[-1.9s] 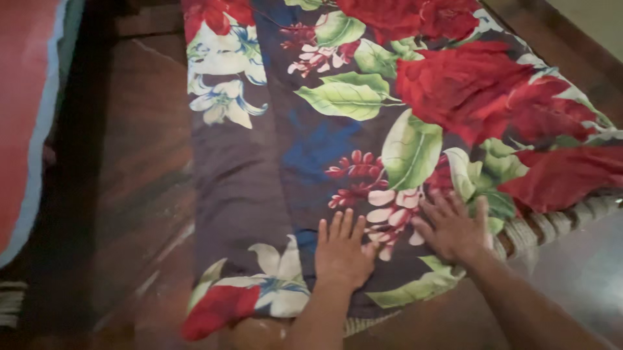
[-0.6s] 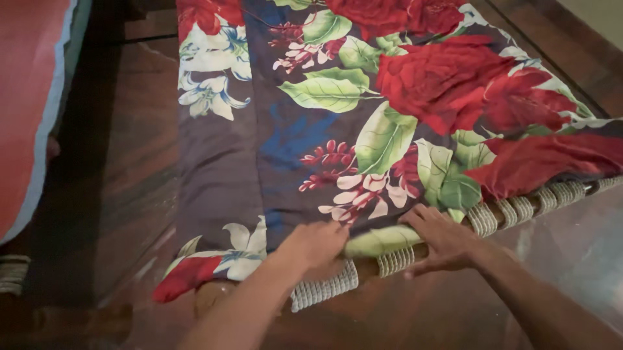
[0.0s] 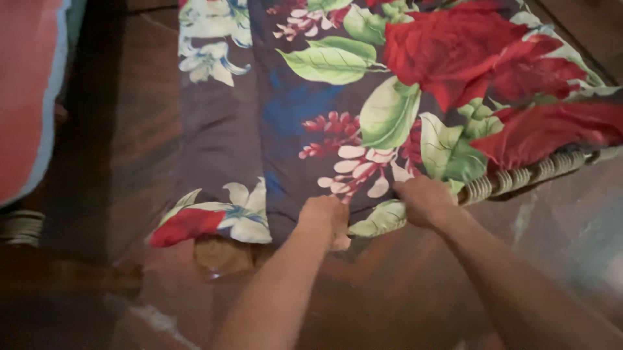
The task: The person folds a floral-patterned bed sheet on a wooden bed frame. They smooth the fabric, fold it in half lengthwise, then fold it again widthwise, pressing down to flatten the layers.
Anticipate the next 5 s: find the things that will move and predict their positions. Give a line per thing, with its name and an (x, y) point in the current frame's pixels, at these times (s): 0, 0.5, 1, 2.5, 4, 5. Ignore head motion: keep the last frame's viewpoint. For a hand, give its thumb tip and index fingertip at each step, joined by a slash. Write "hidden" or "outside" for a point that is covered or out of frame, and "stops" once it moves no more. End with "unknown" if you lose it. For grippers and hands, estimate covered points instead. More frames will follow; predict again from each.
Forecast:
floral bed sheet: (362, 97) (363, 108) (398, 96) (415, 106) (457, 89) (495, 88)
left hand: (338, 235)/(340, 209) (332, 224)/(330, 218) (355, 230)/(350, 214) (428, 226)/(418, 200) (448, 223)/(427, 197) (527, 199)/(524, 173)
right hand: (409, 207)/(401, 192) (406, 201)/(396, 182) (420, 199)/(413, 191) (490, 211)/(472, 181) (535, 189)/(516, 178) (592, 161)/(579, 144)

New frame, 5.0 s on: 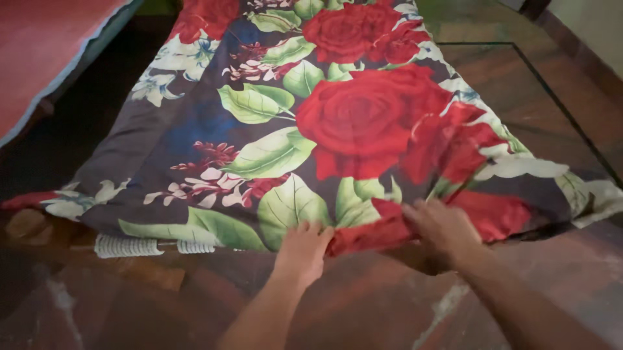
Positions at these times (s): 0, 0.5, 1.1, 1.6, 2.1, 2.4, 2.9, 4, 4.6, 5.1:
floral bed sheet: (307, 131) (292, 132) (307, 125) (312, 134) (325, 131) (330, 130) (333, 131) (342, 136) (388, 131) (376, 132)
left hand: (324, 249)/(331, 221) (346, 249)/(357, 206) (354, 198)/(349, 196) (367, 237)/(365, 230) (361, 210)/(349, 210) (361, 215)/(351, 215) (421, 191)/(394, 170) (450, 200)/(433, 172) (482, 210)/(477, 171) (474, 214)/(462, 200)
right hand: (420, 228)/(410, 206) (474, 232)/(464, 193) (488, 176)/(481, 168) (429, 199)/(423, 183) (454, 199)/(468, 167) (448, 213)/(472, 172) (450, 223)/(480, 175) (530, 236)/(488, 167) (562, 172)/(550, 147) (545, 191)/(538, 179)

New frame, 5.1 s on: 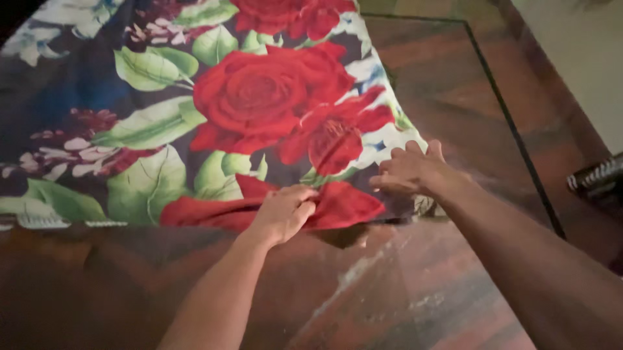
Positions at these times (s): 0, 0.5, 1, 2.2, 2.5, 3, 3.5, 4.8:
floral bed sheet: (209, 115) (212, 109) (211, 108) (198, 108) (180, 111) (151, 110) (164, 112) (229, 108)
left hand: (313, 208)/(313, 192) (258, 188)/(232, 166) (276, 169)/(255, 152) (298, 190)/(283, 160) (190, 197)/(171, 173) (180, 217)/(184, 187) (213, 199)/(211, 174) (307, 191)/(295, 166)
right hand: (380, 189)/(386, 176) (357, 196)/(359, 172) (354, 202)/(361, 159) (356, 182)/(361, 158) (344, 191)/(358, 171) (224, 219)/(230, 189) (266, 202)/(281, 179) (364, 171)/(373, 153)

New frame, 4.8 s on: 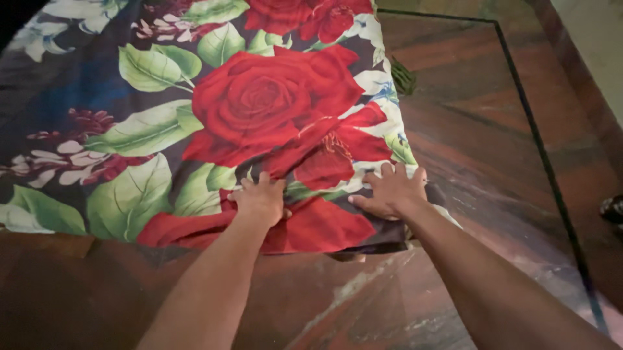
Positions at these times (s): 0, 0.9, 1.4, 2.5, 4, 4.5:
floral bed sheet: (209, 122) (236, 119) (239, 116) (235, 120) (252, 111) (256, 122)
left hand: (290, 212)/(281, 182) (293, 197)/(291, 181) (309, 186)/(299, 187) (323, 176)/(303, 168) (346, 133)/(319, 117) (357, 134)/(332, 115)
right hand: (350, 197)/(364, 176) (354, 176)/(366, 183) (374, 185)/(376, 189) (371, 168)/(376, 159) (377, 118)/(389, 86) (380, 123)/(384, 93)

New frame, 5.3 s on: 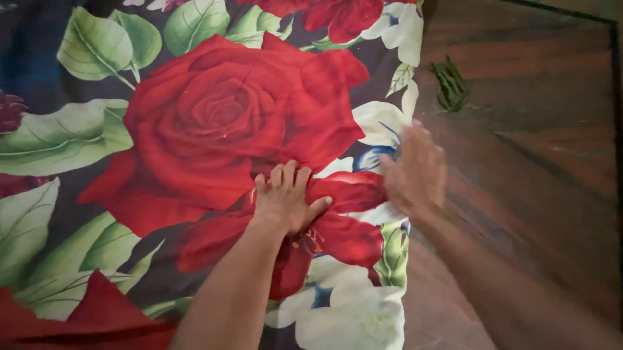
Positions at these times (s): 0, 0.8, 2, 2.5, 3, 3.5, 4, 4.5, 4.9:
floral bed sheet: (200, 163) (200, 153) (208, 137) (198, 139) (214, 136) (221, 132) (222, 124) (226, 124) (228, 119)
left hand: (330, 201)/(305, 169) (333, 196)/(304, 174) (334, 165)/(323, 163) (355, 189)/(336, 183) (328, 206)/(302, 170) (320, 205)/(301, 166) (313, 203)/(293, 161) (301, 187)/(288, 160) (302, 185)/(289, 160)
right hand: (380, 156)/(407, 123) (370, 144)/(414, 131) (382, 117)/(370, 103) (389, 171)/(359, 161) (336, 168)/(322, 143) (367, 121)/(367, 84) (362, 126)/(361, 96) (339, 138)/(328, 108) (383, 86)/(394, 59)

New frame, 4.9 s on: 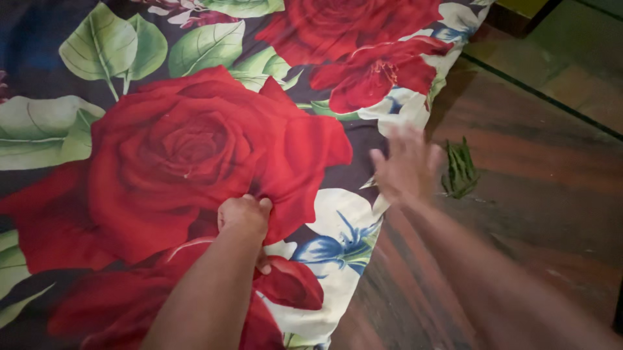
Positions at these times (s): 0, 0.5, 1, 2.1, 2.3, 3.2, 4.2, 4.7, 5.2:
floral bed sheet: (197, 157) (198, 146) (199, 142) (201, 128) (204, 126) (204, 134) (202, 141) (196, 136) (205, 127)
left hand: (263, 239)/(259, 207) (291, 177)/(277, 168) (241, 176)/(214, 145) (358, 191)/(350, 178) (347, 158)/(341, 157) (336, 142)/(325, 140) (305, 223)/(293, 195) (318, 243)/(298, 197) (306, 250)/(293, 196)
right hand: (370, 155)/(389, 127) (313, 192)/(312, 160) (346, 154)/(365, 122) (385, 121)/(393, 124) (400, 94)/(399, 96) (376, 112)/(378, 113) (365, 172)/(366, 144) (410, 175)/(418, 148) (339, 184)/(332, 157)

